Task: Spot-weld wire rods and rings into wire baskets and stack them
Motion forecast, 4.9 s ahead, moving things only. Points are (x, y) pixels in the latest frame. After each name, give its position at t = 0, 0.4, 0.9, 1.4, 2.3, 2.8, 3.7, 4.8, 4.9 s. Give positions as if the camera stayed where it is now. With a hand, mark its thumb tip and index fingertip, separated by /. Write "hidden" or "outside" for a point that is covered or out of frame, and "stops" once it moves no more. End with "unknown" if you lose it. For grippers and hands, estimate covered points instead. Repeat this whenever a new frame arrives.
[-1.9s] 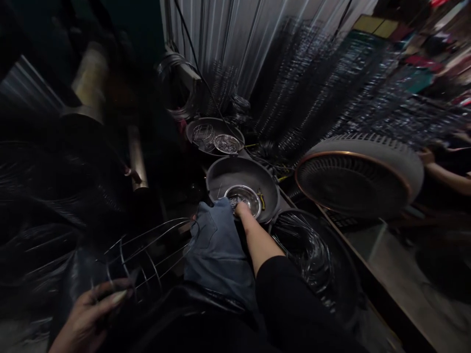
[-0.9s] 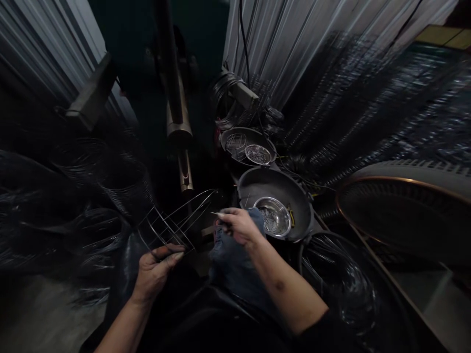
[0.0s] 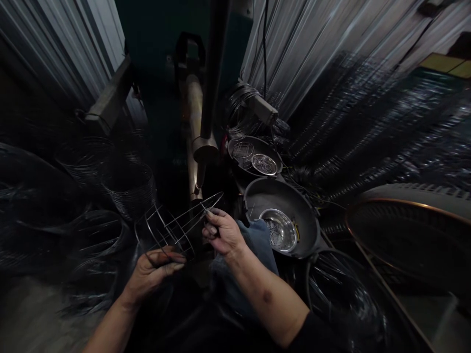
wire basket with long loop handle: (177, 227) (172, 216) (170, 216) (173, 220) (166, 213) (175, 252) (184, 251) (176, 253) (175, 257)
short wire piece: (205, 209) (200, 192) (202, 193) hidden hidden hidden hidden hidden hidden
left hand: (180, 265)/(183, 262) (179, 247)/(180, 245) (180, 245)/(179, 243) (177, 247)/(176, 243) (175, 234)/(173, 229) (175, 272)/(179, 245) (186, 291)/(185, 269) (156, 266)/(158, 262) (157, 270)/(158, 268)
right hand: (205, 213)/(210, 212) (203, 198)/(208, 198) (202, 196)/(208, 197) (215, 192)/(214, 187) (206, 183)/(206, 178) (187, 271)/(186, 270) (270, 230)/(272, 229) (213, 236)/(214, 232) (211, 238)/(214, 235)

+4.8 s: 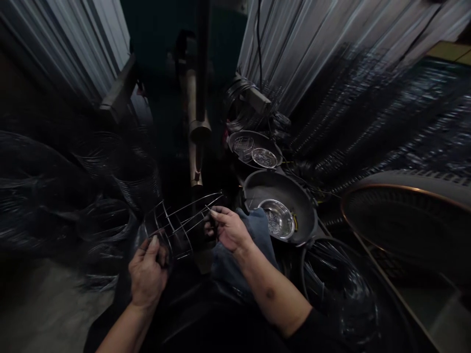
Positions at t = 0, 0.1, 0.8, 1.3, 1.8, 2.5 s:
wire basket with long loop handle: (177, 227) (176, 231) (193, 248) (190, 240) (185, 216) (177, 200)
short wire piece: (209, 209) (208, 212) (204, 233) (202, 226) (198, 204) (197, 178)
left hand: (160, 236)/(162, 234) (161, 240)/(162, 240) (190, 248)/(189, 231) (193, 235)/(190, 224) (190, 212)/(189, 204) (193, 185)/(191, 183)
right hand: (209, 213)/(210, 211) (208, 215)/(211, 213) (202, 234)/(205, 230) (204, 225)/(206, 224) (198, 206)/(201, 208) (197, 179)/(201, 181)

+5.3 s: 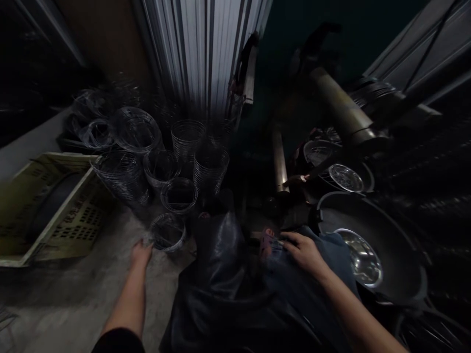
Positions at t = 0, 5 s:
right hand: (282, 241)/(277, 237) (258, 256)/(253, 254)

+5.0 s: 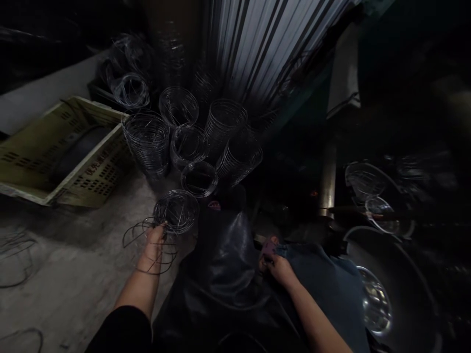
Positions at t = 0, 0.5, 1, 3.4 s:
right hand: (267, 263)/(261, 259) (268, 264)/(262, 262) (261, 284)/(273, 229) outside

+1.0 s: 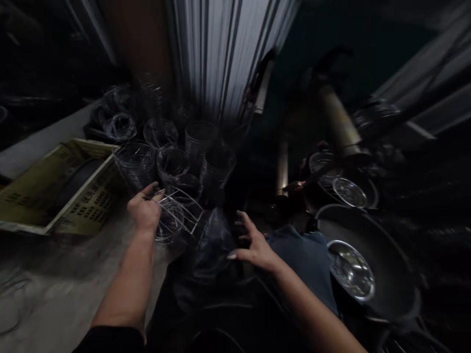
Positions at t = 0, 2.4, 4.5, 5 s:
right hand: (230, 253)/(239, 212) outside outside outside

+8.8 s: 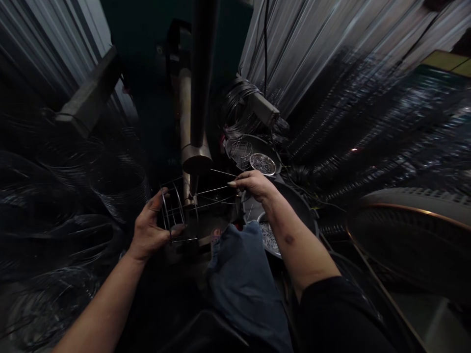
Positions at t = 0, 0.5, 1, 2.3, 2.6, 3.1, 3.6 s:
right hand: (228, 184)/(233, 186) (228, 184)/(232, 185) (246, 179)/(246, 178) (224, 185)/(229, 186) (225, 183)/(229, 184) stops

